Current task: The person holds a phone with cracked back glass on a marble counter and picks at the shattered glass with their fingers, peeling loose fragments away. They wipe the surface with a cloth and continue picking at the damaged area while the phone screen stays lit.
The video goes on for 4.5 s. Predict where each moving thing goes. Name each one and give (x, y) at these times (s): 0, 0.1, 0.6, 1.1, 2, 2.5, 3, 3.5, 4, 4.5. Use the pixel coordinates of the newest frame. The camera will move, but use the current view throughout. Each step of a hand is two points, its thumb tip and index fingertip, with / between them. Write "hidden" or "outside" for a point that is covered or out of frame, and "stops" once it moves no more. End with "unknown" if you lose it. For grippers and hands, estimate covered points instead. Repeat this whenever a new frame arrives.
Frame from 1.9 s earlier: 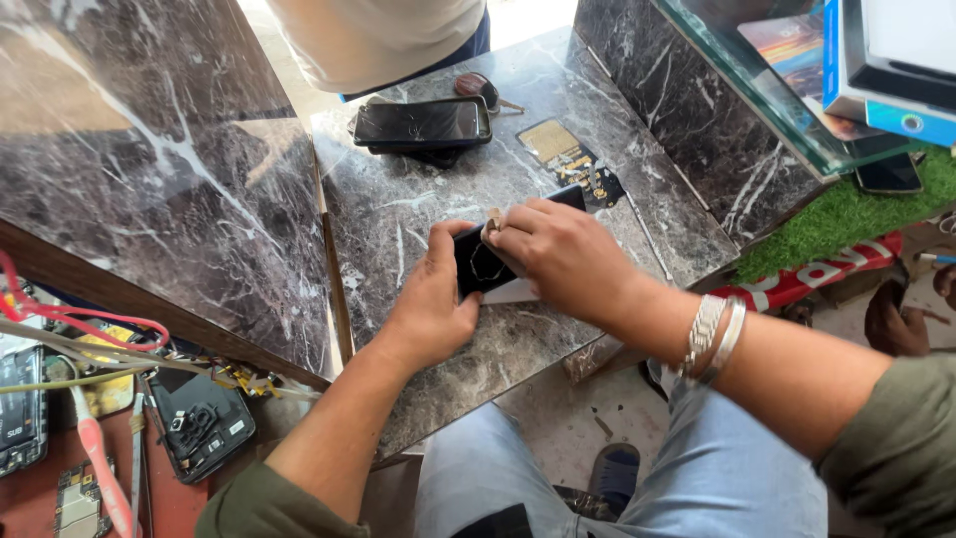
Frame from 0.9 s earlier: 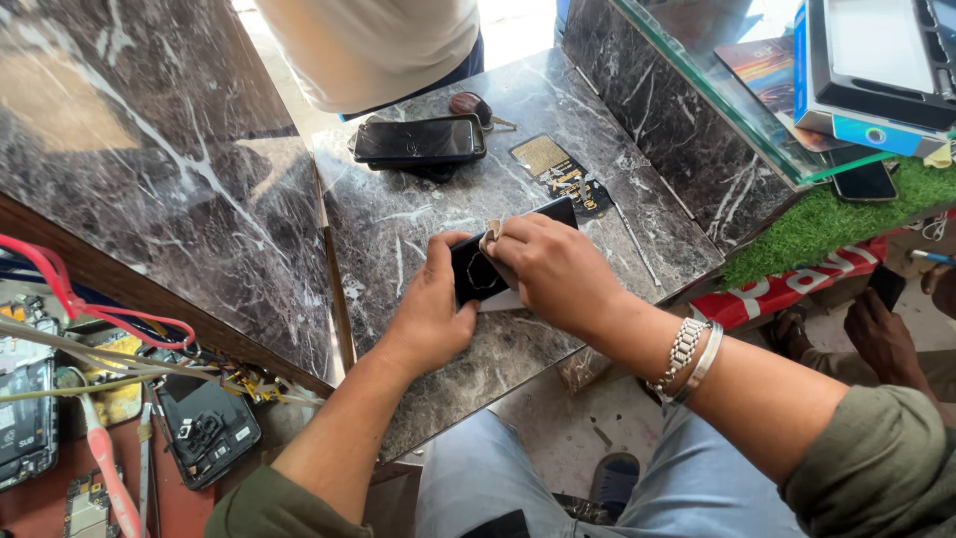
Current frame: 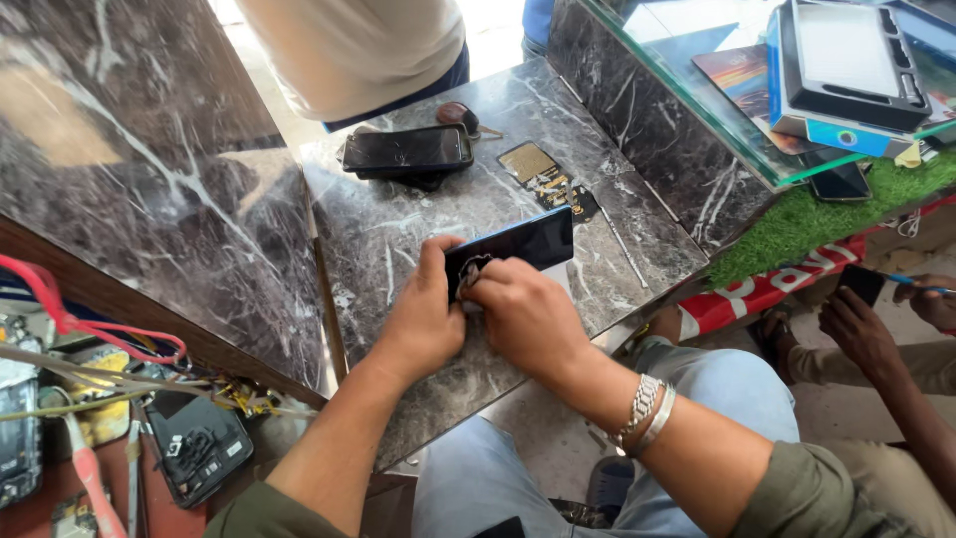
black smartphone with ring ornament: (508, 251) (505, 247) (496, 251) (499, 247) (450, 175) (413, 190) (425, 204) (427, 205) (430, 206) (449, 208)
small beige cloth: (471, 278) (468, 273) (558, 242) (592, 245) stops
left hand: (456, 298)/(454, 237) (457, 302)/(448, 237) (458, 302)/(447, 237) (454, 299)/(446, 238) (432, 257)/(400, 222) (444, 265)/(411, 209) (450, 267)/(421, 222) (451, 269)/(423, 222) (452, 268)/(426, 222) (477, 285)/(440, 219)
right hand: (485, 304)/(467, 298) (480, 295)/(467, 284) (570, 235)/(564, 221) (502, 316)/(498, 295) (520, 261)/(515, 252) (514, 282)/(510, 272) (522, 263)/(502, 268) (503, 290)/(493, 281) (519, 226)/(518, 209) (577, 202)/(553, 189)

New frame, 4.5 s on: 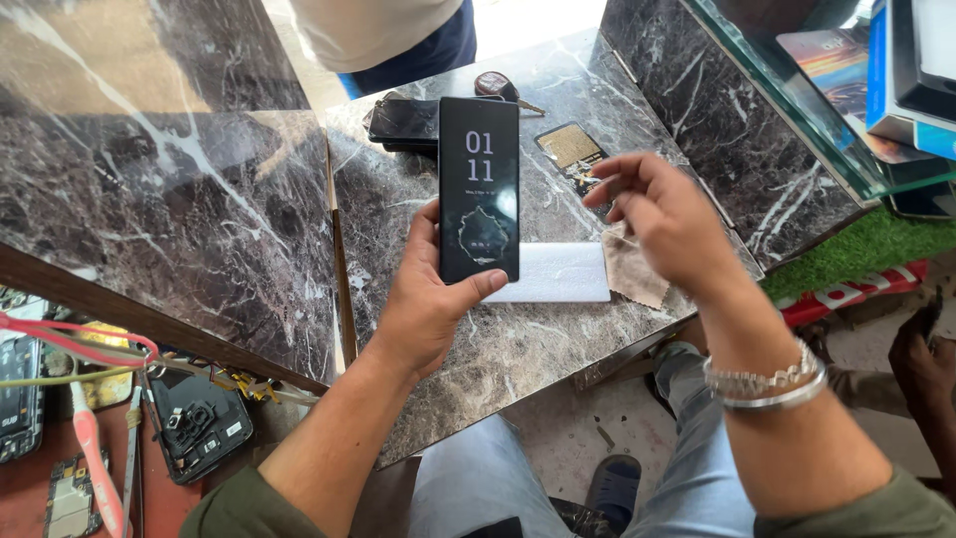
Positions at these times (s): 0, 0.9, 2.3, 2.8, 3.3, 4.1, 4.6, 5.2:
black smartphone with ring ornament: (480, 191) (491, 191) (509, 202) (511, 206) (513, 208) (515, 206) (515, 206) (509, 212)
small metallic sticker: hidden hidden hidden (538, 238) (511, 213) (516, 221) (507, 221) hidden
left hand: (503, 279)/(469, 202) (479, 201)/(477, 189) (480, 212)/(491, 191) (480, 213)/(491, 191) (482, 215)/(495, 195) (488, 214)/(498, 193) (488, 216)/(496, 201) (481, 216)/(489, 204)
right hand: (622, 196)/(596, 179) (585, 228)/(578, 210) (567, 238)/(564, 226) (567, 262)/(559, 239) (537, 222)/(525, 208) (532, 228)/(524, 207) (534, 237)/(517, 218) (547, 231)/(507, 228)

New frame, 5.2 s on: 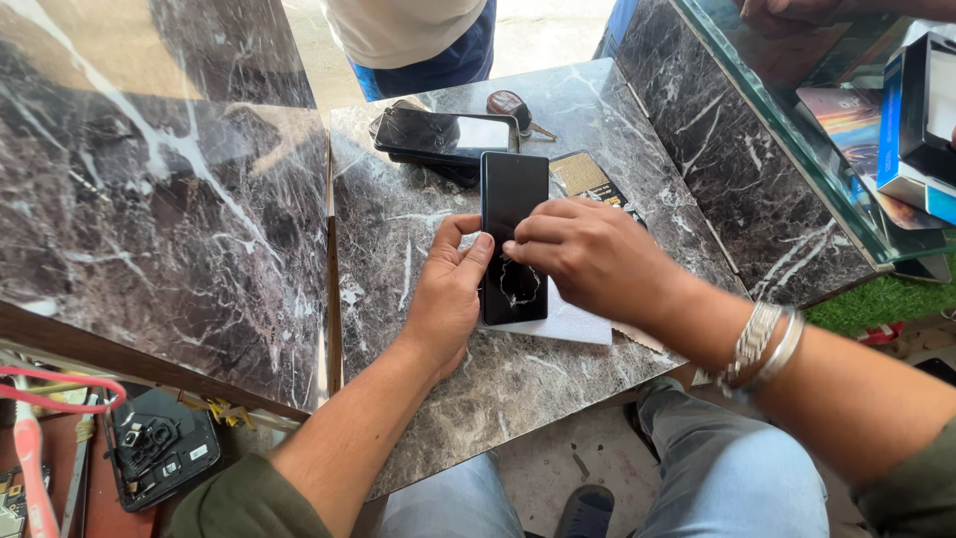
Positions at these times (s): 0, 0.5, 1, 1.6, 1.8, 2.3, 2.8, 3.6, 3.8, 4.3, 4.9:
black smartphone with ring ornament: (514, 236) (513, 239) (509, 240) (511, 236) (514, 235) (509, 235) (506, 233) (512, 233) (516, 235) (516, 231) (497, 219)
small beige cloth: (638, 335) (638, 335) (638, 335) (638, 335) (638, 335) (638, 335) (638, 335) (664, 275) (620, 271) (554, 247) (573, 227)
left hand: (485, 238)/(494, 227) (486, 237)/(493, 226) (482, 237)/(488, 227) (483, 236)/(490, 225) (486, 236)/(491, 219) (482, 235)/(489, 222) (479, 234)/(485, 219) (486, 236)/(493, 221) (491, 239)/(496, 219) (491, 241)/(494, 219) (480, 225)/(476, 191)
right hand: (552, 260)/(512, 254) (545, 264)/(507, 257) (522, 257)/(520, 260) (539, 259)/(511, 256) (525, 254)/(511, 240) (641, 235)/(657, 227) (665, 268)/(665, 273) (660, 259)/(664, 264) (623, 261)/(626, 266) (535, 272)/(527, 240) (525, 276)/(513, 259)

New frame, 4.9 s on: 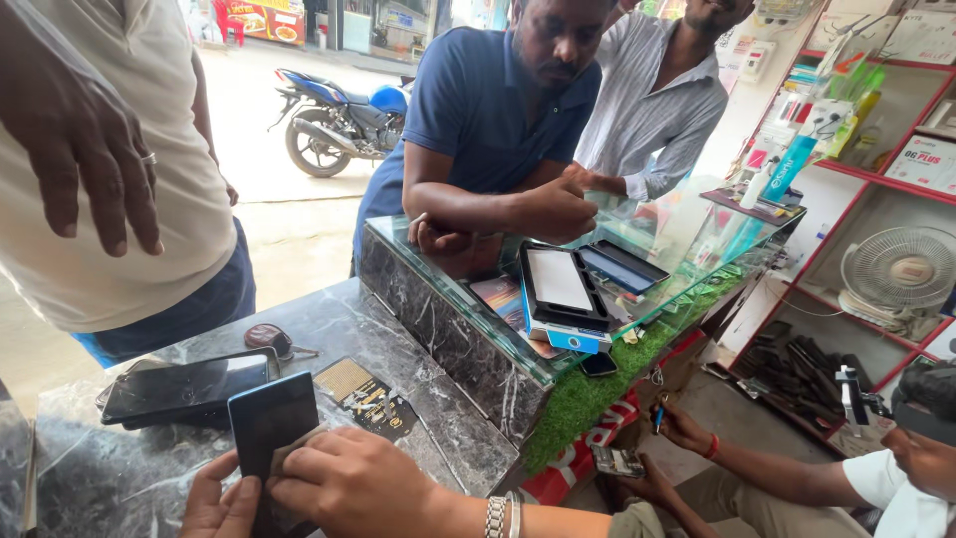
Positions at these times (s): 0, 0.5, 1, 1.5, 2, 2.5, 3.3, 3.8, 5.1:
black smartphone with ring ornament: (275, 445) (271, 461) (297, 443) (291, 447) (290, 449) (291, 449) (327, 427) (274, 437) (264, 446)
small beige cloth: (293, 453) (286, 486) (296, 488) (286, 486) (293, 490) (296, 490) (324, 486) (340, 483) (389, 465)
left hand: (255, 460)/(246, 425) (243, 478)/(241, 454) (268, 463)/(277, 447) (265, 463)/(271, 451) (264, 463)/(268, 450) (262, 465)/(266, 453) (283, 462)/(286, 442) (247, 459)/(250, 444) (234, 471)/(241, 455)
right hand: (302, 500)/(285, 487) (295, 495)/(272, 482) (318, 465)/(307, 451) (311, 470)/(289, 457) (317, 471)/(287, 465) (310, 471)/(290, 467) (338, 533)/outside (360, 457)/(340, 450) (366, 470)/(348, 443)

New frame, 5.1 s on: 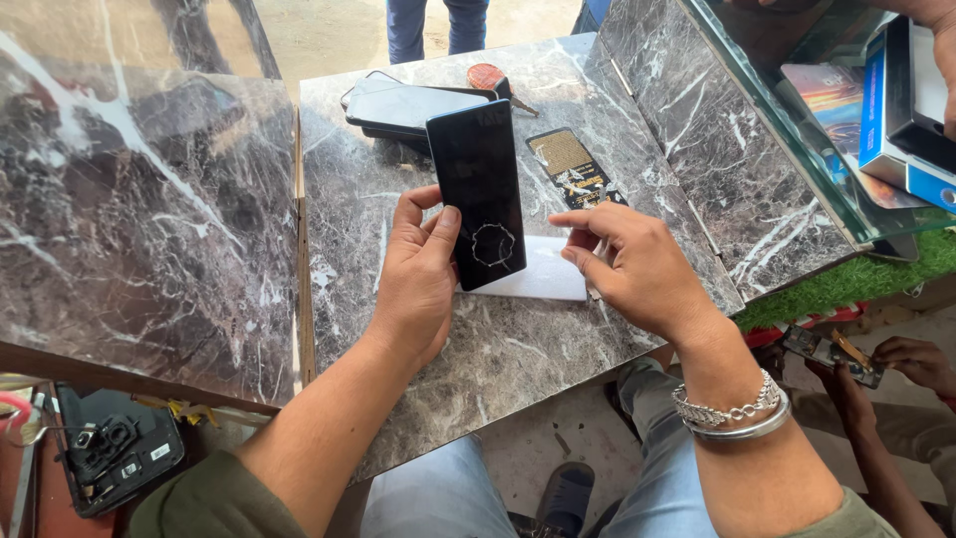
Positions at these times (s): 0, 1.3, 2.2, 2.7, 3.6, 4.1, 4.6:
black smartphone with ring ornament: (478, 194) (478, 196) (466, 192) (454, 201) (534, 211) (533, 244) (513, 268)
left hand: (450, 209)/(456, 195) (448, 209)/(456, 195) (452, 211)/(441, 186) (450, 219)/(430, 177) (472, 219)/(465, 193) (510, 254)/(507, 237) (494, 269)/(500, 232)
right hand: (567, 256)/(555, 222) (584, 236)/(586, 222) (576, 249)/(569, 230) (581, 236)/(577, 223) (621, 176)/(627, 122) (603, 185)/(613, 129) (572, 219)/(564, 203)

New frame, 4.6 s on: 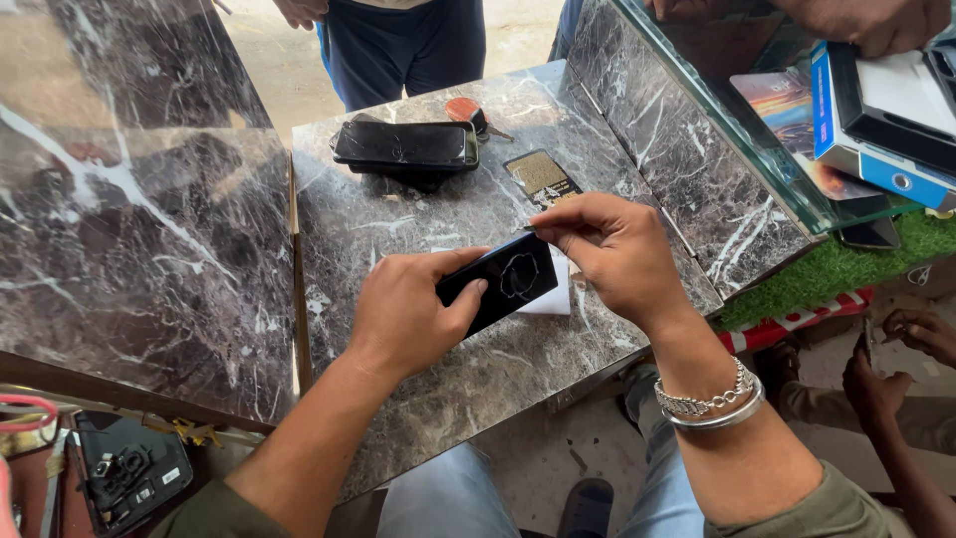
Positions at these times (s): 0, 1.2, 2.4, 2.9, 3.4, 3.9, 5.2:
black smartphone with ring ornament: (496, 284) (490, 282) (486, 283) (483, 285) (473, 287) (472, 287) (490, 282)
small metallic sticker: (527, 229) (514, 249) (516, 245) hidden hidden hidden (515, 245)
left hand: (477, 286)/(482, 251) (475, 288)/(476, 252) (472, 287)/(477, 252) (472, 287)/(472, 256) (464, 287)/(462, 249) (465, 289)/(463, 249) (473, 287)/(478, 252)
right hand: (546, 233)/(537, 219) (541, 250)/(531, 239) (538, 251)/(531, 239) (533, 256)/(528, 241) (528, 254)/(525, 245) (529, 254)/(524, 244) (547, 251)/(539, 236)

